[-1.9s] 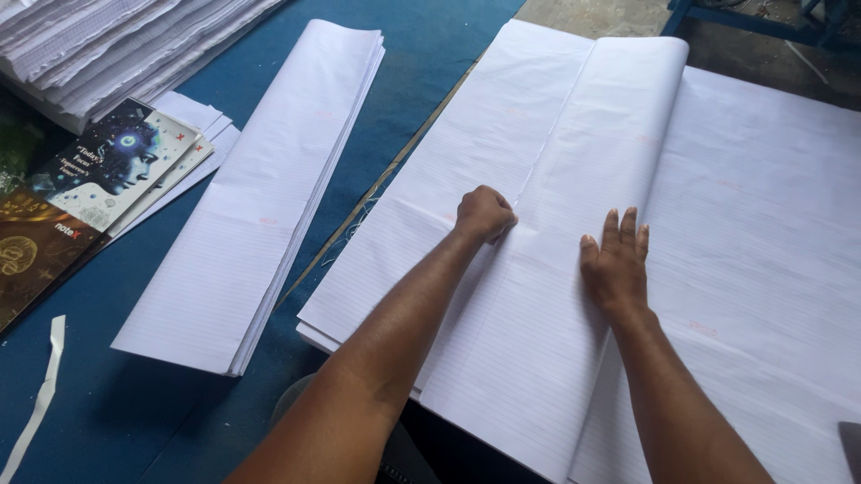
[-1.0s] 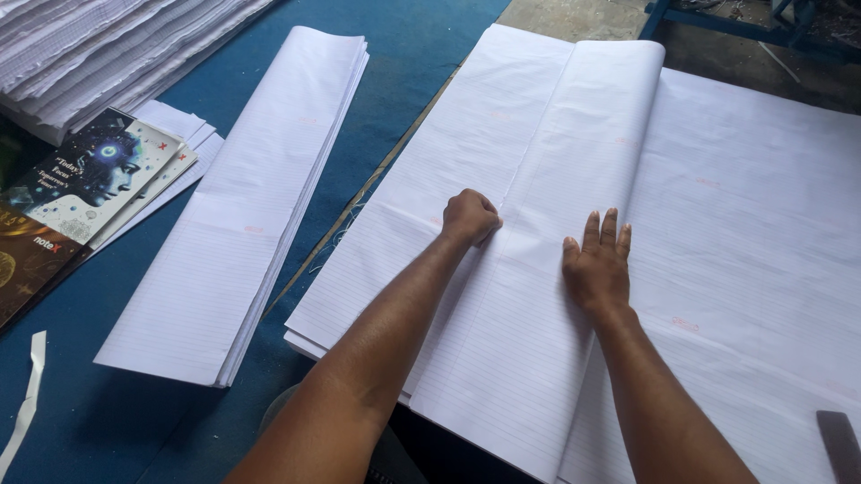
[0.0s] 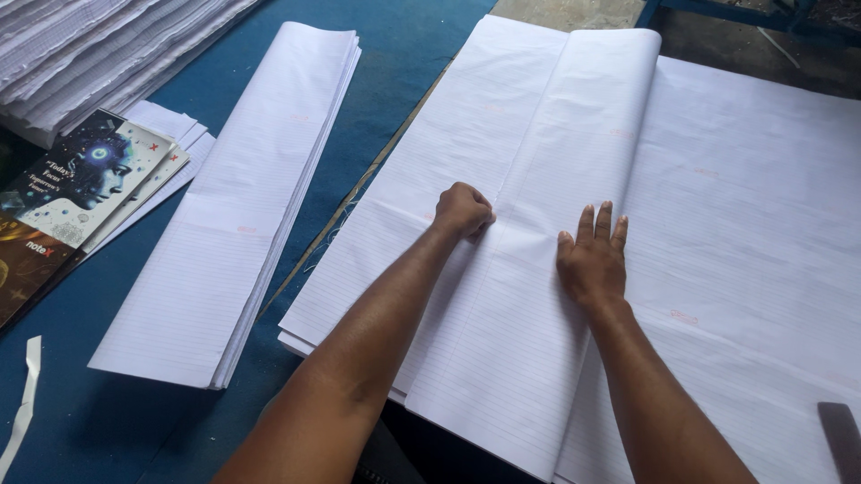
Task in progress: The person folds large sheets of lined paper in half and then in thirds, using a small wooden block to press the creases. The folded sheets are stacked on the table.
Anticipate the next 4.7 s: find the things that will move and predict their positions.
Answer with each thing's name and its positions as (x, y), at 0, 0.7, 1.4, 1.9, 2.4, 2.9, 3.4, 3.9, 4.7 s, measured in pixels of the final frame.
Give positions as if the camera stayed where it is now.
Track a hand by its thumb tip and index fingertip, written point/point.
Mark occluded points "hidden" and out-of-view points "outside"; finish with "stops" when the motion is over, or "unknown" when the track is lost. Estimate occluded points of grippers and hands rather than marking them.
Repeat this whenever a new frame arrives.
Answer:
folded bundle of lined paper: (533, 246) (541, 241) (544, 235) (549, 239) (549, 236) stops
dark wooden block: (842, 446) (842, 446) (842, 446) (842, 446) (842, 446) (859, 440) (651, 208) (609, 199) (605, 199)
left hand: (492, 216)/(489, 212) (515, 217)/(508, 209) (538, 207)/(532, 192) (523, 181)/(531, 169) (524, 190)/(533, 166) (535, 186)/(531, 168) (518, 203)/(521, 193) (514, 217)/(518, 186) (512, 221)/(514, 180)
right hand: (564, 233)/(595, 210) (562, 231)/(591, 207) (689, 205)/(696, 225) (766, 277)/(780, 296) (844, 448)/outside (811, 433)/(831, 433) (641, 229)/(616, 190) (609, 231)/(588, 201) (596, 233)/(583, 210)

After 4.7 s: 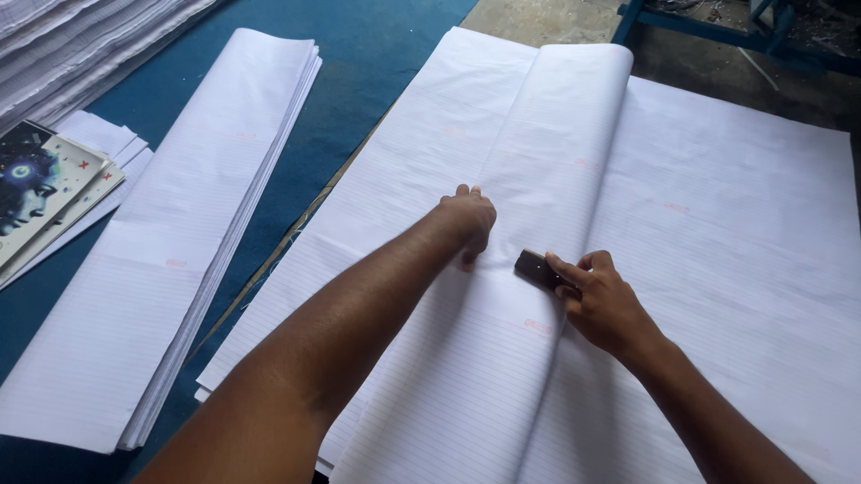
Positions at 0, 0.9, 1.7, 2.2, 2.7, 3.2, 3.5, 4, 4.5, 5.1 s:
folded bundle of lined paper: (513, 280) (515, 272) (521, 264) (530, 259) (533, 252) (534, 251) (533, 251) (522, 268) stops
dark wooden block: (557, 280) (579, 187) (595, 132) (609, 103) (613, 87) (623, 80) (630, 83) (614, 123) (591, 172) (569, 243)
left hand: (470, 270)/(476, 219) (451, 268)/(472, 210) (457, 269)/(464, 221) (463, 270)/(476, 211) (466, 273)/(487, 202) (473, 249)/(491, 208) (474, 248)/(490, 209) (467, 268)/(472, 236) (464, 258)/(471, 222) (473, 259)/(479, 230)
right hand: (561, 290)/(548, 261) (583, 200)/(576, 174) (599, 144)/(596, 121) (613, 116)/(615, 94) (619, 98)/(624, 78) (626, 92)/(635, 71) (632, 97)/(645, 74) (620, 138)/(616, 115) (597, 185)/(590, 162) (575, 253)/(564, 227)

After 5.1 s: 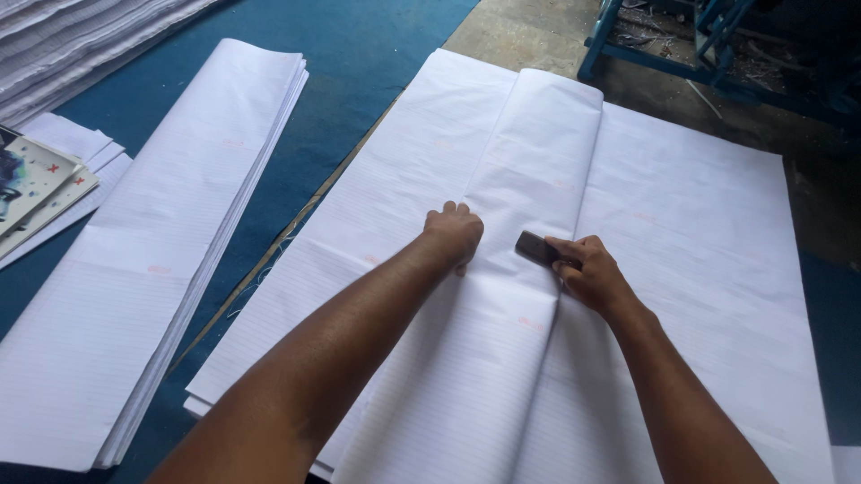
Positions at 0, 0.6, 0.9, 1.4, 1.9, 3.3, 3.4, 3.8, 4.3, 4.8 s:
folded bundle of lined paper: (503, 280) (499, 281) (497, 282) (495, 286) (487, 294) (495, 294) (496, 293) (494, 297) (497, 295) (507, 295)
dark wooden block: (553, 257) (557, 271) (557, 271) (557, 289) (540, 341) outside outside outside outside hidden
left hand: (461, 273)/(466, 245) (457, 271)/(431, 259) (446, 280)/(423, 276) (441, 282)/(423, 276) (438, 282)/(421, 275) (440, 287)/(424, 285) (440, 286)/(424, 284) (443, 291)/(422, 276) (498, 275)/(492, 281) (579, 299)/(561, 257)
right hand: (557, 267)/(546, 242) (555, 281)/(550, 257) (556, 281)/(551, 257) (557, 301)/(552, 271) (540, 353)/(532, 320) outside outside outside outside outside

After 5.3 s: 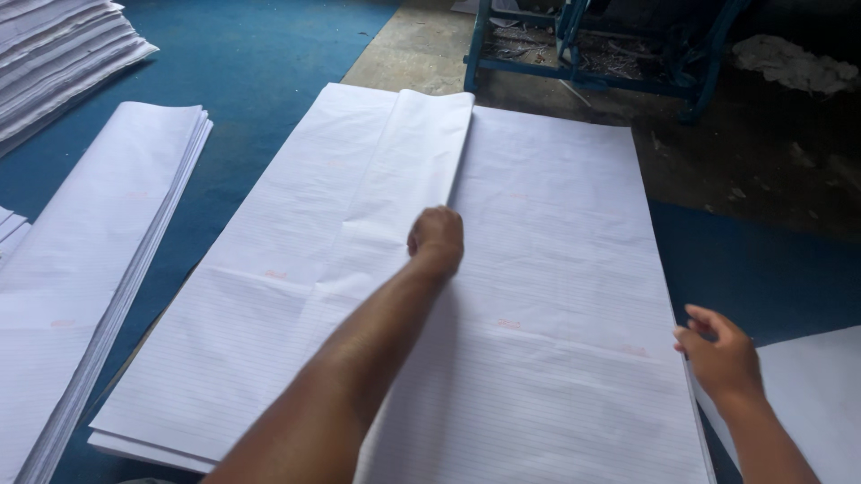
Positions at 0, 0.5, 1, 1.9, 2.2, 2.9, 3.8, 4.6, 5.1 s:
folded bundle of lined paper: (393, 282) (387, 284) (370, 244) outside outside outside outside outside outside
left hand: (439, 243)/(433, 228) (427, 247)/(418, 224) (397, 190)/(397, 190) (365, 13)/(365, 28) outside outside outside (305, 214)/(309, 178) (321, 191)/(314, 185)
right hand: (679, 332)/(691, 316) (598, 312)/(607, 292) (536, 277)/(553, 265) (560, 35)/(592, 8) outside outside outside (445, 122)/(466, 75) (464, 108)/(474, 92)

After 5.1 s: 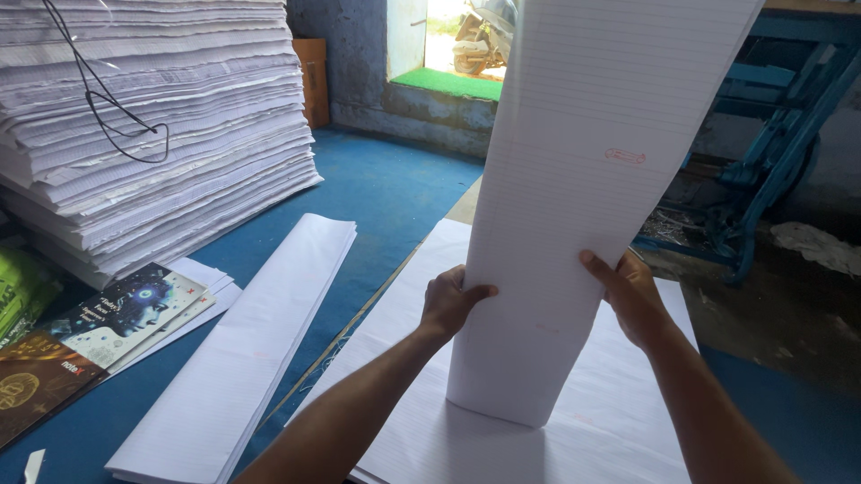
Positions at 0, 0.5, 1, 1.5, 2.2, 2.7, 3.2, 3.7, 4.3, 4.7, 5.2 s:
folded bundle of lined paper: (579, 141) (581, 145) (576, 128) (564, 134) (495, 147) (337, 230) (215, 298) (233, 291) (246, 342) (243, 332) (235, 338)
left hand: (497, 287)/(486, 283) (494, 319)/(480, 300) (487, 315)/(476, 303) (478, 325)/(463, 312) (391, 280)/(376, 265) (255, 294)/(248, 276) (165, 340)/(160, 326) (184, 322)/(172, 305) (207, 357)/(208, 361) (205, 338)/(198, 333) (194, 351)/(185, 347)
right hand: (584, 259)/(584, 250) (593, 250)/(593, 233) (595, 228)/(598, 214) (585, 244)/(597, 220) (507, 226)/(519, 190) (381, 238)/(392, 209) (287, 273)/(297, 250) (292, 263)/(298, 250) (283, 366)/(293, 360) (283, 349)/(296, 334) (268, 354)/(285, 345)

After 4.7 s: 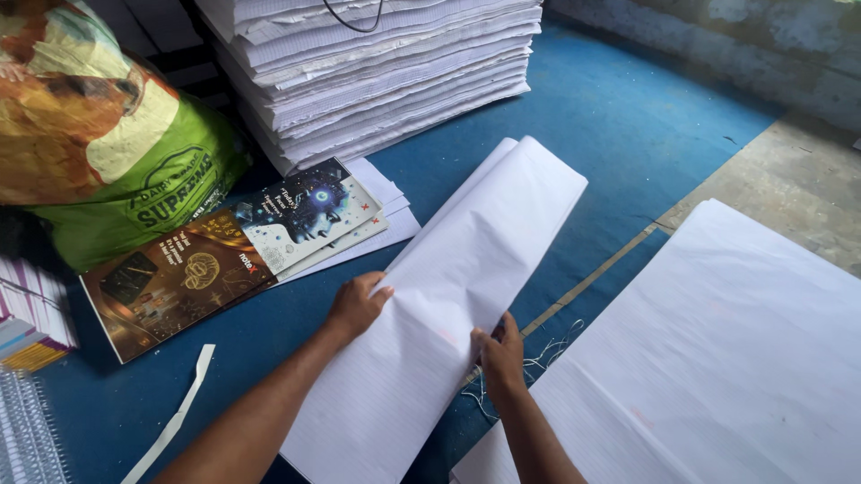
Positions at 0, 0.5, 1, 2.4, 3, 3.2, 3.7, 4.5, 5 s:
folded bundle of lined paper: (440, 298) (426, 299) (433, 293) (472, 317) stops
left hand: (394, 286)/(386, 273) (378, 293)/(368, 281) (387, 295)/(368, 274) (558, 441)/(529, 392) (556, 439)/(525, 393) (537, 414)/(532, 386) (538, 400)/(529, 395) (528, 429)/(511, 406) (524, 425)/(509, 403)
right hand: (476, 331)/(491, 311) (457, 329)/(473, 317) (462, 338)/(483, 316) outside outside outside outside outside outside

